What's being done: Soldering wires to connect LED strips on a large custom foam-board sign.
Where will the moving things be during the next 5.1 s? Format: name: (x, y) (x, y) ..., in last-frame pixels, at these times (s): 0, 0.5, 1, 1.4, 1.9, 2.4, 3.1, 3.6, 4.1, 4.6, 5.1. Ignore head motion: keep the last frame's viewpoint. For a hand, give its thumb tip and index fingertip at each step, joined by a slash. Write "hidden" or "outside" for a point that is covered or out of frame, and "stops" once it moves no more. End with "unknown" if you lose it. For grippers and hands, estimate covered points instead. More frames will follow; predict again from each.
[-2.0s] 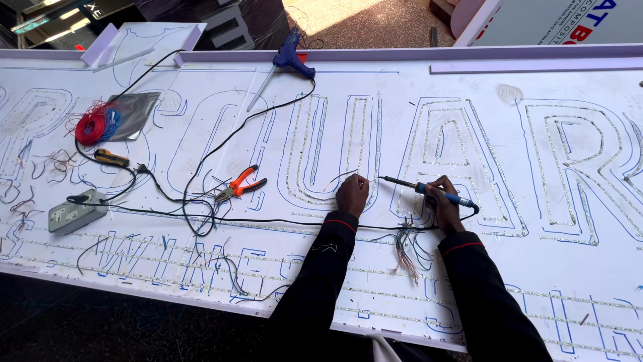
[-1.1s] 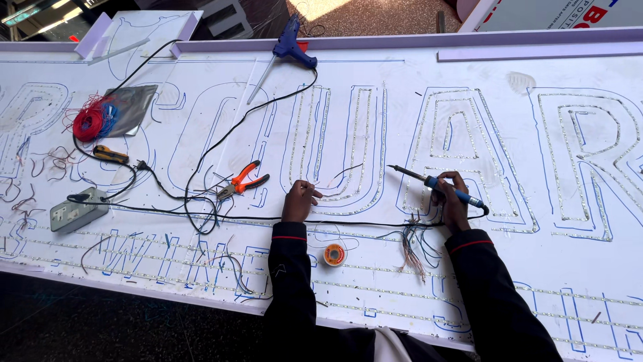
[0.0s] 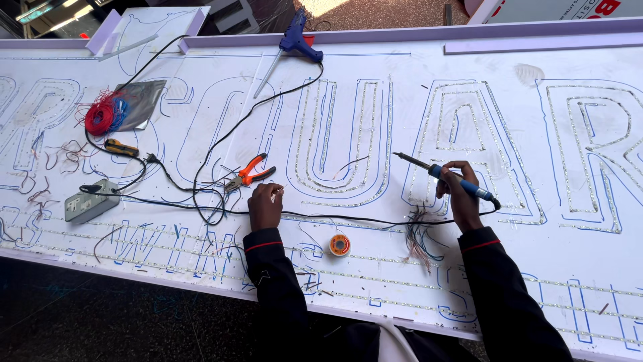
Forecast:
blue-handled soldering iron: (442, 174) (472, 177) (523, 202) (501, 242) (479, 251) (489, 254) (395, 213) (307, 213) (392, 209) (327, 209) (287, 204)
bunch of short wire pieces: (420, 236) (420, 236) (420, 236) (420, 236) (422, 233) (387, 223) (271, 208) (205, 201) (240, 204) (242, 212) (244, 218)
black soldering iron power cord: (301, 215) (302, 227) (303, 226) (296, 266) (204, 250) stops
left hand: (279, 192)/(280, 189) (389, 244)/(389, 224) (285, 211)/(284, 204) (283, 272)/(276, 236) (416, 220)/(406, 213) (376, 220)/(376, 210) (269, 202)/(271, 196) (211, 197)/(211, 191) (249, 205)/(255, 204) (250, 202)/(262, 201) (249, 213)/(258, 211)
right hand: (444, 169)/(445, 168) (491, 177)/(484, 171) (544, 207)/(539, 202) (518, 248)/(511, 239) (492, 256)/(489, 250) (501, 260)/(498, 254) (401, 220)/(391, 216) (296, 223)/(304, 219) (361, 220)/(383, 211) (295, 223)/(315, 215) (266, 221)/(276, 212)

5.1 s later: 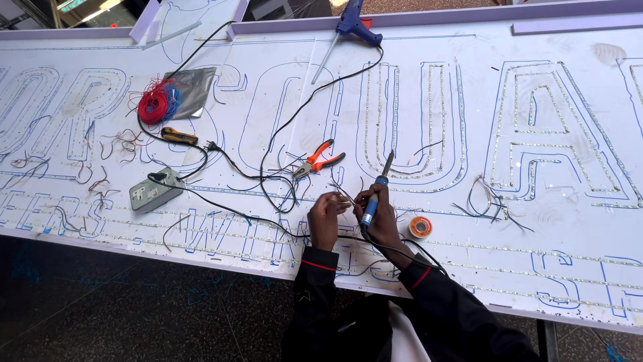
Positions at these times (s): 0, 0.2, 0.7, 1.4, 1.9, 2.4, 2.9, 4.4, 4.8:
blue-handled soldering iron: (380, 187) (386, 190) (383, 191) (399, 199) (453, 171) (455, 174) (448, 171) (449, 177) (449, 177)
bunch of short wire pieces: (347, 200) (353, 200) (346, 203) (391, 213) stops
short thin jumper wire: hidden hidden hidden hidden (378, 184) (380, 187) (389, 167) (392, 174) (392, 174)
left hand: (333, 197)/(341, 195) (284, 197)/(285, 192) (331, 194)/(337, 192) (284, 166)/(293, 169) (375, 181)/(376, 177) (380, 186)/(379, 181) (382, 163)/(378, 167) (390, 172)/(388, 172) (390, 172)/(388, 172)
right hand: (357, 205)/(369, 195) (361, 208)/(373, 200) (357, 209)/(369, 201) (380, 215)/(385, 214) (461, 163)/(451, 164) (457, 166)/(452, 171) (446, 170)/(446, 165) (452, 169)/(450, 173) (452, 169)/(450, 173)

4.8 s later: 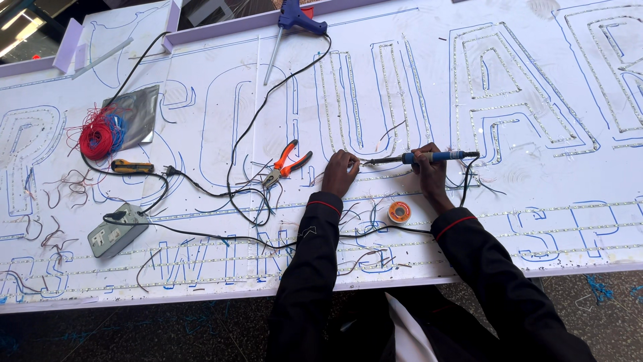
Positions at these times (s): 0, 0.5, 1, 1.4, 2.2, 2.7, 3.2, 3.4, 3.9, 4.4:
short thin jumper wire: (360, 164) (359, 164) (359, 163) (359, 162) (360, 162) (360, 161) (359, 162) (351, 164) (329, 173) (329, 173)
left hand: (357, 163)/(355, 163) (357, 163)/(355, 163) (357, 163)/(355, 163) (357, 163)/(356, 163) (356, 162)/(355, 163) (357, 163)/(355, 163) (357, 164)/(356, 163) (354, 155)/(351, 155) (382, 234)/(382, 231) (353, 180)/(357, 181)

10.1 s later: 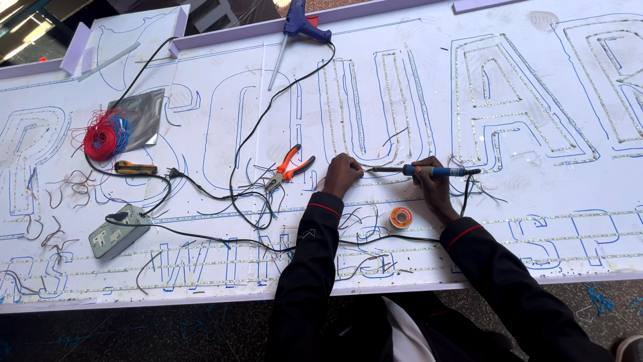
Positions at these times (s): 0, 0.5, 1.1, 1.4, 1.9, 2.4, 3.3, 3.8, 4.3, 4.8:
bunch of short wire pieces: (360, 223) (360, 223) (360, 223) (360, 223) (360, 223) (360, 223) (360, 223) (360, 223) (360, 223) (347, 219)
short thin jumper wire: (363, 171) (362, 171) (363, 171) (363, 170) (362, 169) (362, 170) (349, 174) (344, 181) stops
left hand: (360, 172)/(360, 171) (360, 172)/(360, 171) (361, 172)/(360, 171) (360, 172)/(359, 171) (358, 172)/(359, 172) (359, 172)/(360, 172) (344, 181)/(340, 173) (331, 197)/(330, 195) (279, 210)/(284, 199) (345, 217)/(343, 215)

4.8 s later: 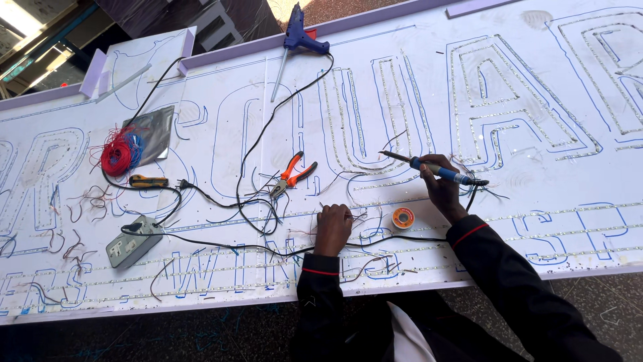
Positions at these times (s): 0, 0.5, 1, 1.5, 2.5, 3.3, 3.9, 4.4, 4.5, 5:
blue-handled soldering iron: (427, 167) (425, 169) (423, 167) (425, 164) (486, 199) (411, 199) (415, 199) (421, 203) (432, 206) (470, 212)
bunch of short wire pieces: (352, 221) (331, 238) (332, 240) (321, 253) (310, 255) stops
black glue gun cord with plug: (237, 188) (237, 188) (237, 188) (237, 188) (237, 188) (237, 188) (195, 199) (202, 196) stops
left hand: (351, 220)/(349, 218) (251, 213)/(260, 206) (356, 250)/(331, 230) (359, 253)/(354, 253) (395, 247)/(399, 232) (309, 245)/(310, 242) (217, 218)/(224, 211) (289, 224)/(282, 209) (295, 220)/(291, 208) (417, 267)/(404, 246)
right hand: (422, 163)/(421, 160) (420, 166)/(419, 162) (419, 164)/(418, 161) (424, 159)/(422, 157) (495, 204)/(494, 187) (404, 206)/(409, 207) (406, 204)/(409, 203) (417, 214)/(420, 204) (430, 216)/(430, 210) (464, 222)/(466, 219)

